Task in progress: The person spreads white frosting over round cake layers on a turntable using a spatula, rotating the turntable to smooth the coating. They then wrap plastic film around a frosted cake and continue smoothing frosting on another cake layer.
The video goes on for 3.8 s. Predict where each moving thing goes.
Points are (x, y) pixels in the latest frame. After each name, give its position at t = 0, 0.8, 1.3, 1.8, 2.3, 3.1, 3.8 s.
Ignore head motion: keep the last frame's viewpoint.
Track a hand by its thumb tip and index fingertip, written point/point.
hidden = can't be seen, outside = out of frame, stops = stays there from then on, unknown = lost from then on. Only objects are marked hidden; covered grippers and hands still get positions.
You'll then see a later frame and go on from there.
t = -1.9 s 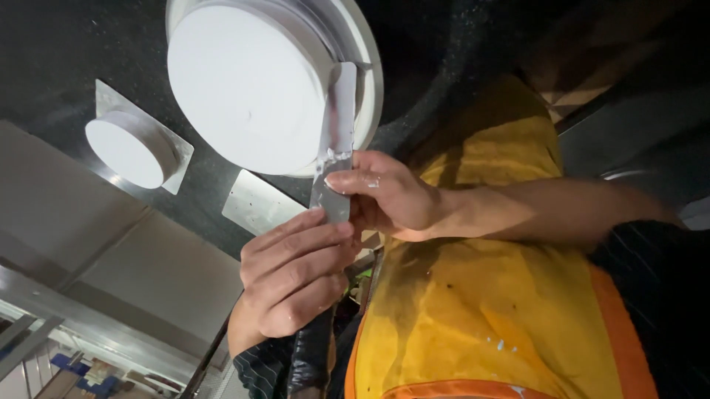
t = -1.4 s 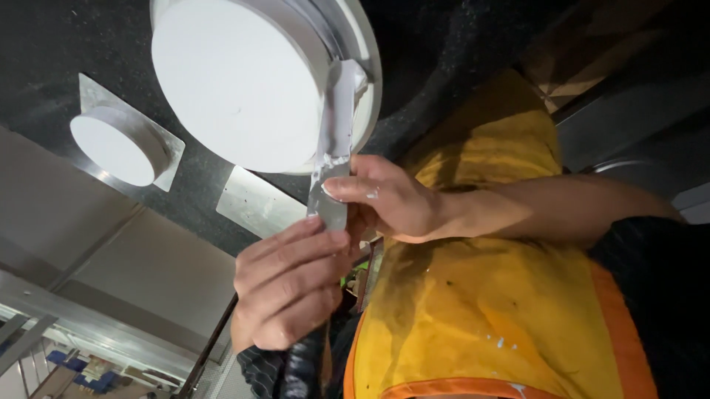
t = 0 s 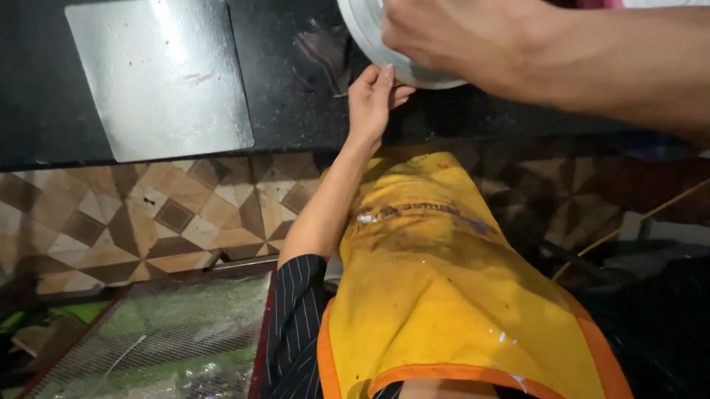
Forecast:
metal icing spatula with black handle: hidden hidden hidden hidden hidden (542, 96) (582, 105)
round metal cake turntable: (416, 22) (393, 33) (378, 24) (378, 29) (386, 30) (411, 19) outside
large white frosted cake: hidden hidden hidden hidden hidden (411, 14) outside
left hand: (388, 69)/(399, 80) (359, 23)/(365, 29) (379, 41)/(381, 39) (364, 26)/(365, 27) (362, 23)/(371, 27) (365, 3)/outside (346, 32)/outside
right hand: (448, 13)/(465, 12) (438, 36)/(462, 24) (457, 40)/(476, 26) unknown

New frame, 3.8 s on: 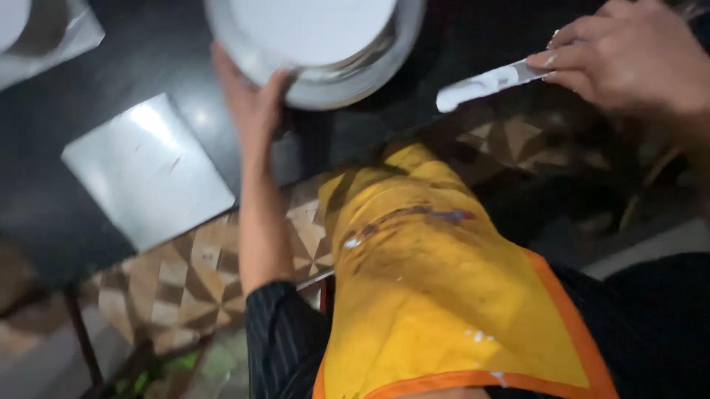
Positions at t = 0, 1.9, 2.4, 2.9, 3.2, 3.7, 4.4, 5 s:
metal icing spatula with black handle: (527, 71) hidden (332, 56) hidden hidden hidden hidden hidden
round metal cake turntable: (315, 24) (359, 51) (362, 45) (338, 59) (336, 58) (341, 59) (342, 55) (323, 55)
left hand: (283, 73)/(218, 46) (329, 76)/(341, 83) (343, 75)/(356, 74) (344, 73)/(352, 74) (327, 73)/(328, 70) (312, 65)/(316, 61) (305, 56)/(312, 53) (317, 66)/(318, 60)

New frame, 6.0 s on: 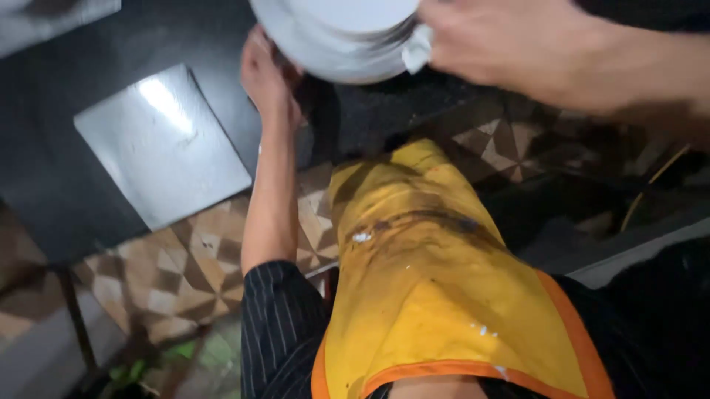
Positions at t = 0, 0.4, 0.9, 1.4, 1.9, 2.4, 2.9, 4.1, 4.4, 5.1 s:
metal icing spatula with black handle: (422, 47) (602, 16) (568, 87) (482, 69) (488, 52) (479, 54) hidden (456, 104) (449, 99) (410, 123)
round metal cake turntable: (344, 22) outside (283, 33) (407, 5) stops
large white frosted cake: (357, 9) outside (261, 27) (401, 7) stops
left hand: (270, 40)/(285, 42) (254, 74)/(271, 74) (157, 11)/(180, 28) (457, 185)/(467, 161) (489, 148)/(521, 103) (483, 149)/(514, 104) (240, 90)/(221, 63) (445, 181)/(458, 148) (438, 177)/(453, 142) (384, 173)/(403, 159)
right hand: (496, 45)/(476, 43) (587, 51)/(623, 18) (555, 106)/(549, 120) (490, 75)/(491, 45) (488, 61)/(492, 27) (481, 59)/(484, 29) (552, 67)/(567, 29) (472, 155)/(472, 109) (467, 148)/(465, 101) (454, 157)/(444, 120)

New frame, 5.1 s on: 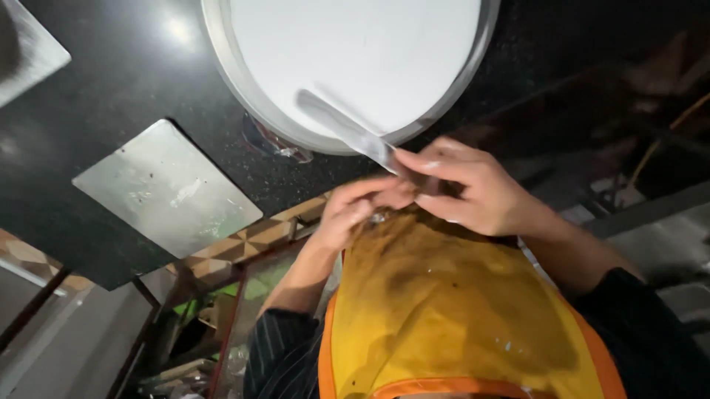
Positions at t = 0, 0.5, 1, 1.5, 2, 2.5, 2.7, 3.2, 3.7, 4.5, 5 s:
metal icing spatula with black handle: (383, 153) (580, 48) (477, 143) (472, 138) (469, 134) (467, 129) (467, 125) (636, 61) (523, 174) hidden hidden
round metal cake turntable: (349, 33) (302, 34) (320, 49) (320, 49) (320, 49) (320, 49) (320, 49) (287, 100) (270, 68) (312, 96) (310, 125)
large white frosted cake: (355, 35) (286, 32) (311, 56) (311, 56) (311, 56) (311, 56) (311, 56) (268, 112) (256, 65) hidden hidden
left hand: (362, 200)/(387, 176) (159, 28)/(177, 35) (433, 201)/(464, 165) (430, 193)/(464, 141) (429, 192)/(463, 137) (428, 190)/(459, 133) (427, 191)/(459, 133) (131, 150)/(125, 126) (243, 178)/(260, 163) (305, 170)/(318, 173) (265, 167)/(271, 155)
right hand: (435, 188)/(420, 151) (552, 92)/(586, 60) (483, 155)/(484, 90) (475, 159)/(472, 90) (474, 157)/(473, 90) (471, 154)/(468, 88) (473, 155)/(469, 85) (621, 77)/(611, 86) (524, 184)/(515, 186) (266, 248)/(264, 247) (281, 248)/(288, 244)

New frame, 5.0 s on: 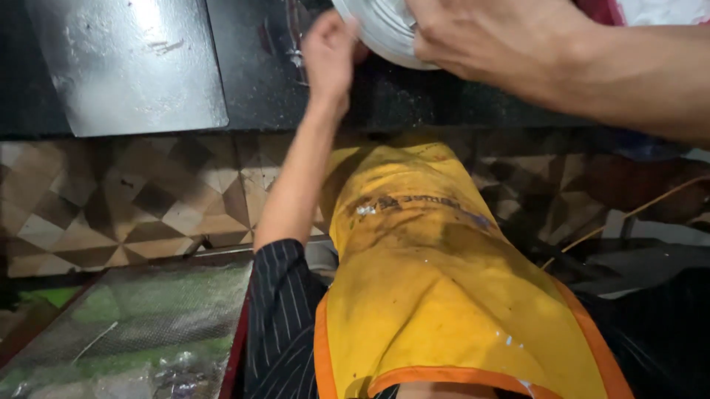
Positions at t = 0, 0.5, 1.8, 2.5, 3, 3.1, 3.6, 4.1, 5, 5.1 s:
metal icing spatula with black handle: hidden hidden (626, 56) (584, 143) (292, 123) (296, 135) (470, 81) outside outside outside
round metal cake turntable: (399, 22) (397, 25) outside outside outside outside outside outside outside outside
small dark cloth: (288, 42) (288, 42) (288, 42) (326, 74) (299, 118) (265, 123) (284, 64) hidden hidden hidden
left hand: (360, 23)/(365, 20) (339, 20)/(350, 22) (340, 13)/(349, 22) (329, 68)/(324, 26) (298, 106)/(277, 98) (263, 106)/(245, 104) (234, 13)/outside (284, 21)/(294, 36) (315, 53)/(321, 69) (315, 55)/(320, 71)
right hand: (450, 31)/(472, 21) (451, 24)/(471, 14) (628, 80)/(640, 56) (562, 173)/(583, 149) (352, 152)/(360, 134) (360, 163)/(369, 144) (481, 154)/(479, 132) (536, 37)/outside (522, 18)/outside (517, 18)/outside

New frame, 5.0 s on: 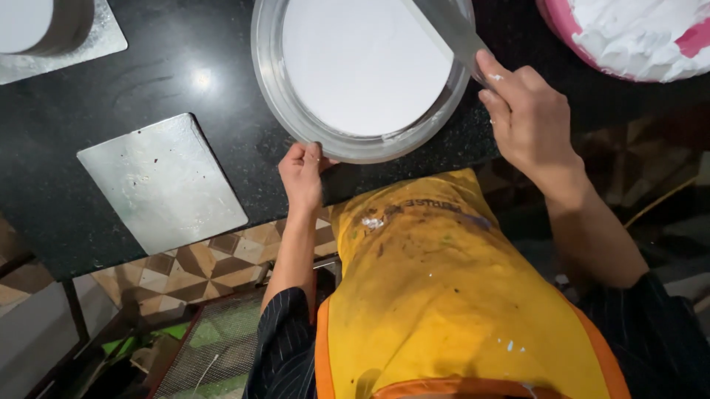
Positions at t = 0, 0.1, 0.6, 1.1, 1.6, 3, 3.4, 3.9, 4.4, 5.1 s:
metal icing spatula with black handle: (468, 50) (460, 53) (382, 115) (416, 86) (475, 54) (472, 57) (400, 99) (351, 170) (490, 100) (457, 141)
round metal cake turntable: (363, 55) (365, 55) (364, 53) (358, 49) (359, 55) (363, 58) (361, 58) (358, 52) (339, 48) (341, 53)
large white frosted cake: (367, 51) (369, 51) (370, 49) (365, 45) (366, 52) (369, 54) (368, 54) (364, 50) (332, 45) (328, 54)
left hand: (313, 143)/(323, 152) (315, 144)/(324, 152) (318, 144)/(328, 151) (314, 141)/(320, 154) (304, 137)/(311, 149) (310, 143)/(317, 156) (313, 145)/(323, 153) (343, 162)/(347, 164) (227, 33)/(251, 35) (422, 183)/(455, 140)
right hand: (485, 92)/(484, 53) (479, 93)/(477, 59) (417, 156)/(403, 117) (474, 125)/(461, 108) (490, 97)/(490, 58) (484, 95)/(486, 61) (430, 139)/(420, 110) (401, 197)/(374, 169) (492, 119)/(490, 91) (461, 160)/(457, 113)

